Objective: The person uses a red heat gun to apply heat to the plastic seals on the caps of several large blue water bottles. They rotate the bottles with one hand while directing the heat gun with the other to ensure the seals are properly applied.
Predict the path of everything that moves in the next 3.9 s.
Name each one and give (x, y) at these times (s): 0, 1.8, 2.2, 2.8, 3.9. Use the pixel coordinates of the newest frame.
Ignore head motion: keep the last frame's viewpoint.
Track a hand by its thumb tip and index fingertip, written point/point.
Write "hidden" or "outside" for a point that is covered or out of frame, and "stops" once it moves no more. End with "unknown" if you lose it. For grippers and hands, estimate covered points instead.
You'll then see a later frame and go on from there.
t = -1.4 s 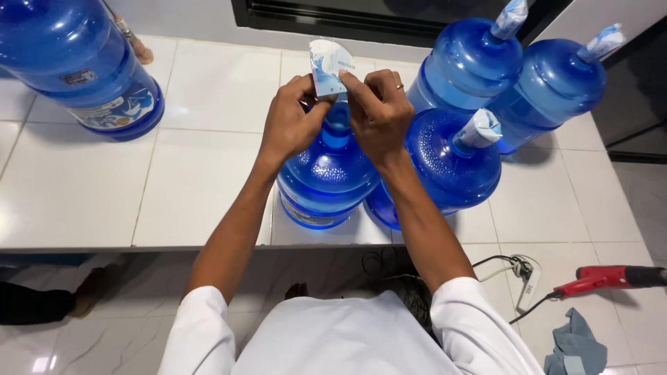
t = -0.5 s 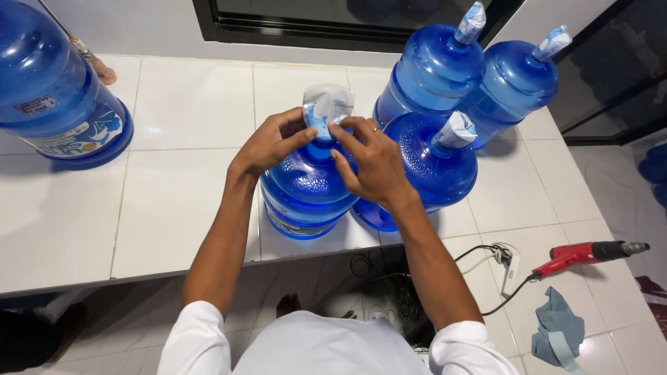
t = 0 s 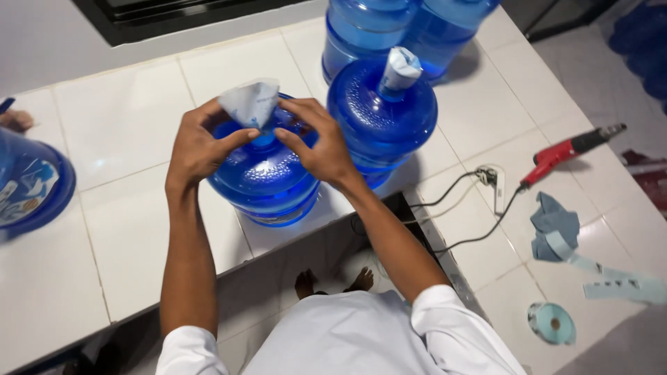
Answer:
red heat gun: (563, 152) (600, 128) (628, 129) outside outside
right hand: (276, 133)/(276, 105) (540, 161)/(563, 163) (552, 162)/(557, 163) outside outside

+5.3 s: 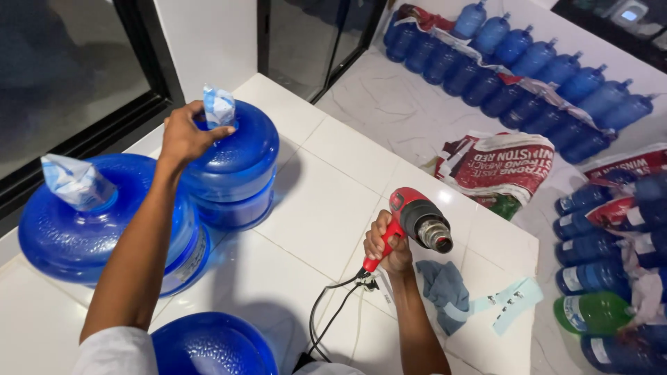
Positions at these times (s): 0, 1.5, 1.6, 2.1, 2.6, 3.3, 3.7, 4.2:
red heat gun: (412, 216) (381, 124) (366, 114) (324, 107) (314, 105) (371, 142) (412, 183) (413, 196)
right hand: (390, 237)/(384, 232) (375, 141)/(391, 147) (360, 143)/(383, 143) (324, 135)/(351, 135) (313, 131)/(341, 133) (385, 160)/(369, 167) (426, 192)/(393, 199) (426, 203)/(395, 210)

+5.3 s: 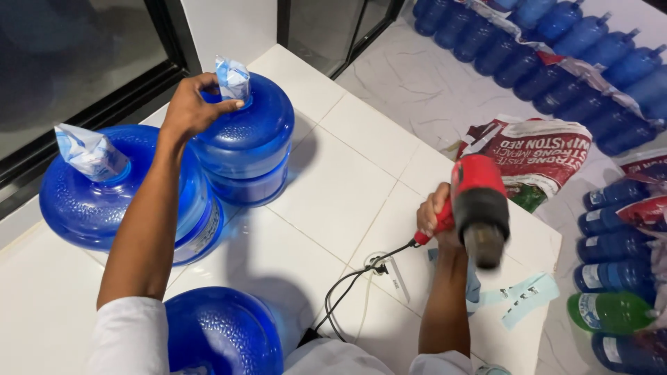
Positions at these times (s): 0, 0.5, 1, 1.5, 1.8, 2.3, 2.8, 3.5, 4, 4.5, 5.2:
red heat gun: (476, 203) (460, 174) (468, 186) (431, 140) (372, 120) (368, 97) (351, 76) (346, 97) (343, 123) (340, 137) (359, 138)
left hand: (247, 105)/(236, 87) (247, 103)/(235, 86) (247, 102)/(235, 85) (250, 106)/(238, 85) (249, 105)/(237, 82) (248, 103)/(235, 82) (247, 105)/(229, 83) (248, 107)/(231, 85) (240, 109)/(235, 84) (225, 97)/(235, 82) (233, 112)/(211, 63)
right hand: (471, 209)/(438, 210) (441, 194)/(426, 196) (474, 199)/(434, 199) (430, 167)/(414, 173) (375, 145)/(377, 152) (364, 125)/(372, 130) (347, 109)/(367, 96) (341, 126)/(362, 114) (340, 152)/(358, 135) (340, 161)/(352, 150) (361, 163)/(361, 161)

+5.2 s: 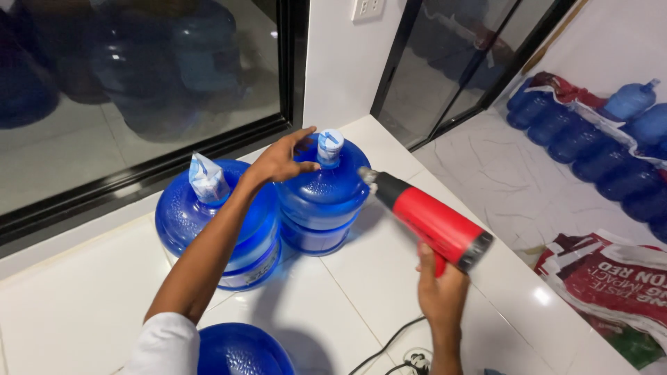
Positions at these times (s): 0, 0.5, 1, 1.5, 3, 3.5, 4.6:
red heat gun: (429, 222) (522, 273) (479, 271) (421, 231) (477, 235) (465, 224) (568, 309)
large blue water bottle: (320, 194) (325, 200) (326, 197) (321, 195) (367, 195) (368, 193) (401, 199)
left hand: (319, 170)/(314, 126) (352, 162)/(345, 142) (342, 137)/(343, 140) (291, 169)/(290, 167) (373, 229)/(374, 182) (352, 226)/(358, 165) (440, 236)/(437, 192)
right hand: (425, 247)/(425, 245) (510, 295)/(479, 307) (471, 294)/(455, 296) (415, 263)/(428, 247) (467, 261)/(481, 251) (453, 249)/(474, 246) (542, 336)/(519, 338)

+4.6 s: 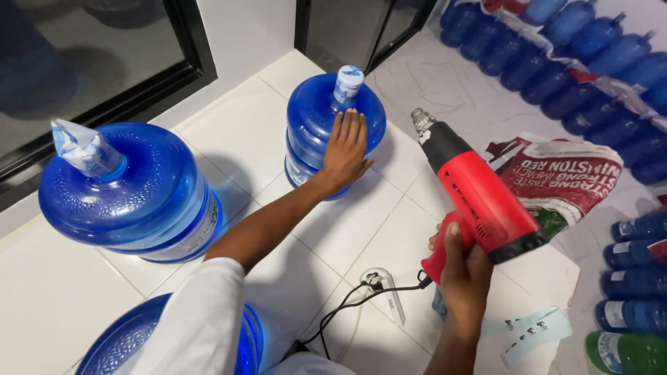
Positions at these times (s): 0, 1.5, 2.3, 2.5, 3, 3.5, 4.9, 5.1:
red heat gun: (476, 198) (418, 193) (461, 191) (446, 186) (460, 179) (466, 181) (487, 190) (481, 185)
large blue water bottle: (332, 131) (335, 136) (354, 134) (355, 135) (368, 130) (372, 133) (407, 138) (407, 133)
left hand: (375, 161)/(364, 116) (332, 171)/(335, 112) (343, 168)/(362, 113) (348, 165)/(363, 114) (378, 161)/(385, 112) (358, 162)/(363, 95) (410, 173)/(408, 113) (403, 168)/(404, 107)
right hand: (457, 226)/(441, 233) (402, 218)/(402, 230) (445, 219)/(437, 232) (433, 221)/(429, 222) (444, 210)/(440, 225) (445, 209)/(451, 210) (475, 209)/(471, 213) (469, 204)/(466, 206)

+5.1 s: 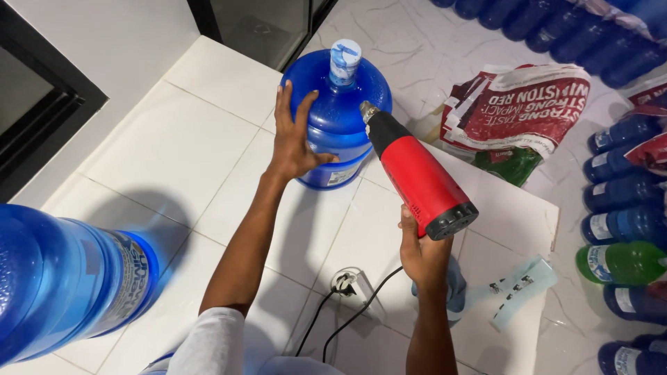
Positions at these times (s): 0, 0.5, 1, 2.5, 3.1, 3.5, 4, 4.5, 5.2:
red heat gun: (417, 177) (415, 168) (425, 186) outside outside outside outside outside outside
large blue water bottle: (335, 118) (329, 114) (324, 103) stops
left hand: (337, 162)/(316, 93) (314, 155)/(301, 75) (318, 164)/(295, 147) outside outside outside outside outside outside
right hand: (407, 205)/(406, 205) (403, 197)/(406, 199) (398, 237)/(403, 232) outside outside outside outside outside outside

